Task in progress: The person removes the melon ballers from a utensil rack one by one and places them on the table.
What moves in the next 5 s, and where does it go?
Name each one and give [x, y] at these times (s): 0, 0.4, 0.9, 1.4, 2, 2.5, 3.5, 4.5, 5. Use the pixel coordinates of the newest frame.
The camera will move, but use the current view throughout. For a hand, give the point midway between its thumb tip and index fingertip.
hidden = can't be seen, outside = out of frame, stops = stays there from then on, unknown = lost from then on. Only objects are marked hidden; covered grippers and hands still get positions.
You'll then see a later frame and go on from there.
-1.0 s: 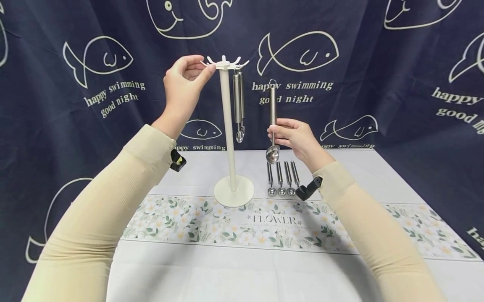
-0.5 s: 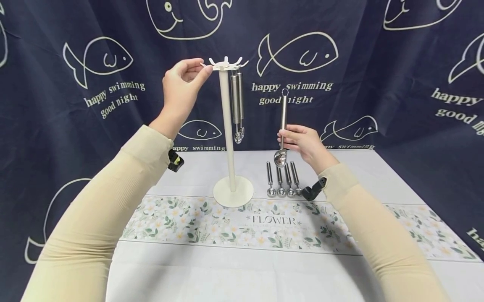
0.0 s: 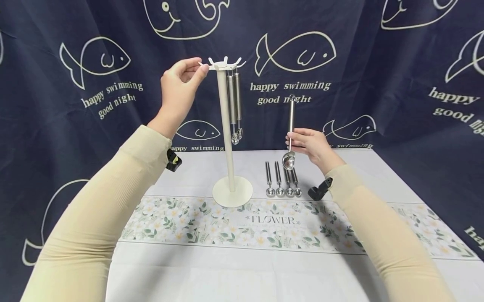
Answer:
large steel scoop: [290, 135] [296, 138] [303, 149] [306, 158] [306, 171] [306, 175] stops
right hand: [295, 133] [300, 137] [307, 147] [310, 156] [310, 166] [310, 173] stops

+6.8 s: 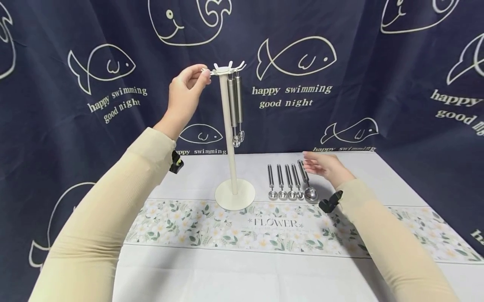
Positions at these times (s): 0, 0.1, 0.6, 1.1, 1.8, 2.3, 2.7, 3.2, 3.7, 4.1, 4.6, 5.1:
right hand: [309, 155] [306, 155] [288, 144] [271, 131] [249, 120] [238, 124] [235, 123] [237, 121] [238, 122] [238, 122] [239, 122] [241, 117]

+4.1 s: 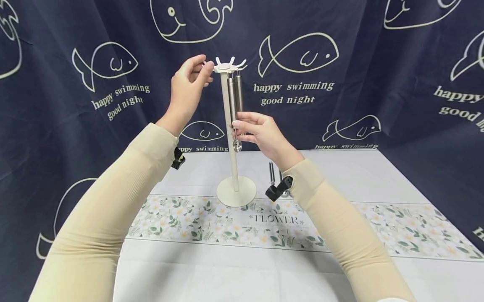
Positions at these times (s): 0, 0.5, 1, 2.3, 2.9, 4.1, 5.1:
small steel melon baller: [232, 109] [232, 109] [234, 100] [281, 122] [302, 137] [317, 156] [321, 178]
right hand: [239, 119] [240, 119] [242, 114] [284, 127] [307, 140] [324, 159] [326, 180]

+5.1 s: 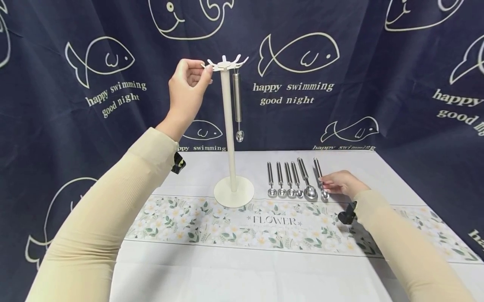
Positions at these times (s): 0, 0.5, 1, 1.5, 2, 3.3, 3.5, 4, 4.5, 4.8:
right hand: [325, 181] [323, 182] [322, 182] [323, 182] [323, 181] [320, 162] [315, 157] [294, 149] [268, 136] [256, 127]

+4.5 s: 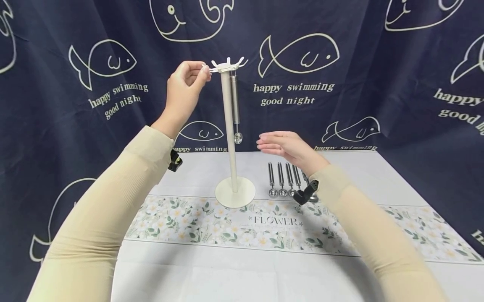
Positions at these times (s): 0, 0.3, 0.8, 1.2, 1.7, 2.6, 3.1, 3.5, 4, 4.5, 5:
small steel melon baller: [236, 107] [236, 107] [236, 107] [234, 108] [237, 103] [252, 101] [264, 101] [270, 104] [280, 108] [290, 116] [300, 119]
right hand: [268, 137] [256, 127] [245, 120] [236, 120] [239, 116] [253, 112] [266, 112] [272, 115] [283, 116] [294, 121] [303, 124]

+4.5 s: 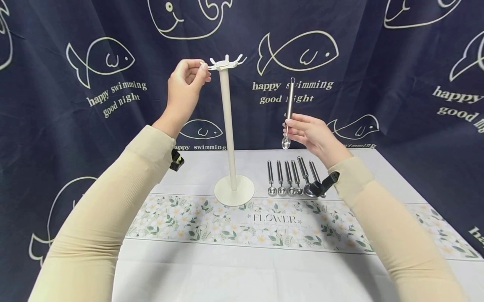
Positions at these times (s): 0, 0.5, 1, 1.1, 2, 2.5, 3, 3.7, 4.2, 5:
small steel melon baller: [289, 114] [299, 117] [306, 127] [307, 128] [320, 140] [324, 149] [327, 158] [329, 169] [327, 176] [325, 178]
right hand: [293, 119] [302, 122] [309, 129] [310, 130] [325, 142] [329, 152] [330, 160] [334, 171] [331, 178] [329, 179]

